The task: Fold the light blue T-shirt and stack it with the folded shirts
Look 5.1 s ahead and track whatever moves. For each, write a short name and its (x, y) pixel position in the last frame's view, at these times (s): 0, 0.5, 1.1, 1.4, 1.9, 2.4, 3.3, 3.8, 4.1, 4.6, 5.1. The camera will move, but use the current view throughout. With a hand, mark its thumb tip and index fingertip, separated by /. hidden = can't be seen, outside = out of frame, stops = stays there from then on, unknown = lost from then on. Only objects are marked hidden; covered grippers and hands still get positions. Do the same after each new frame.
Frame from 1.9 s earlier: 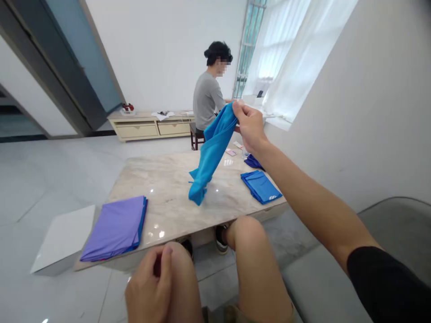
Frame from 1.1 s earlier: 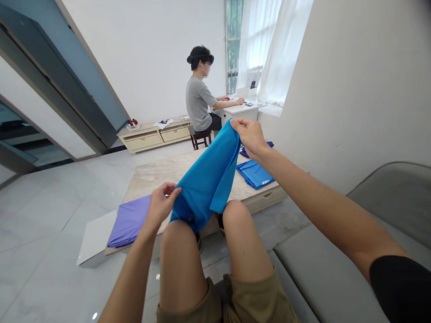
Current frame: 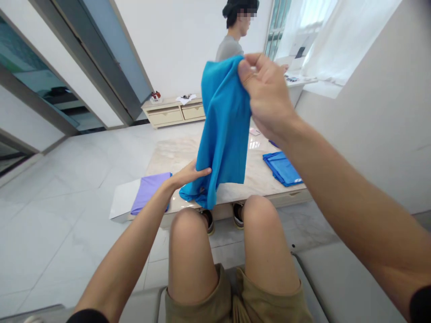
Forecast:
light blue T-shirt: (224, 135) (268, 172) (219, 186) (236, 191) (236, 183) (190, 185) (208, 184) (211, 182) (212, 183) (210, 184) (208, 195)
left hand: (216, 173)/(214, 163) (191, 164)/(194, 164) (208, 148)/(215, 129) (223, 187)/(221, 183) (208, 145)/(204, 153) (194, 124)/(179, 124) (169, 142)/(167, 140) (164, 167)/(163, 170) (153, 172)/(155, 175) (138, 171)/(131, 171) (120, 184)/(112, 188)

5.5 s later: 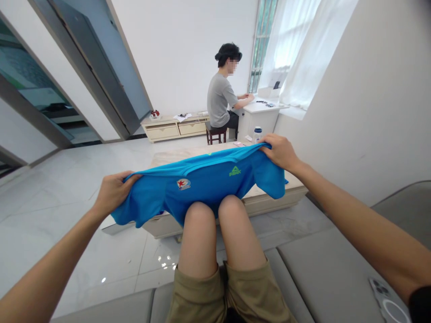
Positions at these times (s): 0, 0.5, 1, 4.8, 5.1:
left hand: (141, 176)/(140, 181) (167, 163)/(163, 169) (178, 154)/(173, 158) unknown
right hand: (257, 145)/(254, 146) (239, 148)/(243, 148) (223, 142)/(228, 144) (251, 215)/(251, 218) (235, 175)/(231, 176)

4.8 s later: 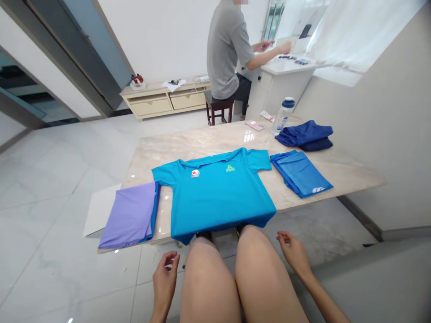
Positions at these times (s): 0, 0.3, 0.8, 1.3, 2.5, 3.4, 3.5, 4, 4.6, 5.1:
light blue T-shirt: (217, 196) (217, 196) (217, 196) (217, 196) (217, 192) (223, 188) (222, 187) (222, 189) stops
right hand: (278, 234)/(276, 234) (257, 179)/(250, 179) (232, 154)/(228, 143) (225, 182)/(224, 172) (228, 181)/(226, 172) (228, 181)/(227, 172) (228, 181)/(226, 172) (235, 175)/(231, 170) (260, 153)/(267, 154) (230, 157)/(234, 151)

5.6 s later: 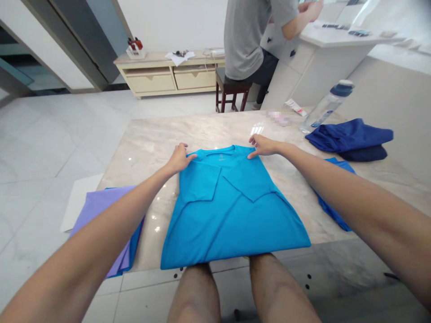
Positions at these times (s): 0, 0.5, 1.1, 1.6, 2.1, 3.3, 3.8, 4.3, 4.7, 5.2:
light blue T-shirt: (229, 208) (228, 207) (218, 162) (220, 171) (219, 171) (222, 171) (218, 174) (222, 177) (228, 202) (224, 206)
left hand: (195, 156)/(188, 148) (189, 163)/(184, 161) (174, 97)/(168, 101) (170, 186)/(177, 188) (185, 205)/(189, 198) (198, 203)/(196, 203) (177, 184)/(172, 190) (193, 198)/(186, 200) (186, 227)/(185, 228) (294, 234)/(275, 222)
right hand: (248, 158)/(247, 144) (253, 154)/(252, 149) (259, 97)/(258, 95) (269, 174)/(264, 177) (265, 192)/(257, 188) (250, 195)/(250, 195) (265, 175)/(267, 180) (265, 182)/(273, 188) (280, 215)/(281, 217) (334, 242)/(326, 241)

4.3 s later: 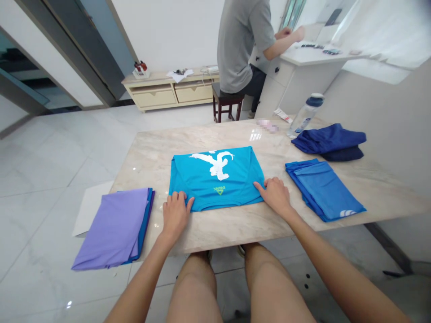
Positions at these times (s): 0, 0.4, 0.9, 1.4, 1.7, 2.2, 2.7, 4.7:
light blue T-shirt: (217, 179) (221, 201) (218, 203) (216, 202) (205, 203) (191, 209) stops
left hand: (191, 198)/(185, 200) (185, 223)/(185, 224) (278, 226)/(264, 217) (269, 222)/(266, 220) (243, 221)/(239, 225) (179, 224)/(176, 227) (160, 225)/(168, 233) (164, 198)/(161, 198)
right hand: (256, 182)/(263, 187) (268, 211)/(270, 213) (312, 231)/(306, 231) (264, 181)/(265, 190) (241, 173)/(245, 174) (191, 176)/(192, 175) (180, 175)/(180, 177) (226, 180)/(235, 191)

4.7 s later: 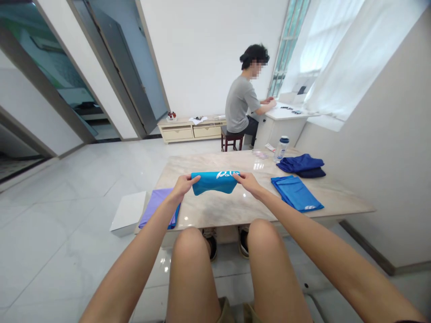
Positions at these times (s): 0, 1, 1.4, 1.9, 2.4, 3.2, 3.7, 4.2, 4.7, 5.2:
light blue T-shirt: (215, 182) (227, 194) (227, 203) (227, 203) (232, 205) (162, 206) (163, 199) (163, 210) stops
left hand: (205, 176)/(200, 180) (209, 177)/(204, 186) (209, 196)/(208, 191) (214, 207)/(215, 202) (224, 197)/(219, 202) (160, 198)/(159, 198) (158, 200)/(154, 199) (147, 213)/(143, 210) (174, 208)/(170, 200) (207, 241)/(207, 226)
right hand: (230, 173)/(235, 181) (241, 174)/(246, 182) (241, 189)/(239, 185) (243, 206)/(241, 196) (253, 210)/(251, 201) (254, 212)/(252, 201) (254, 213)/(251, 198) (254, 212)/(251, 198) (254, 212)/(252, 199) (252, 210)/(249, 208)

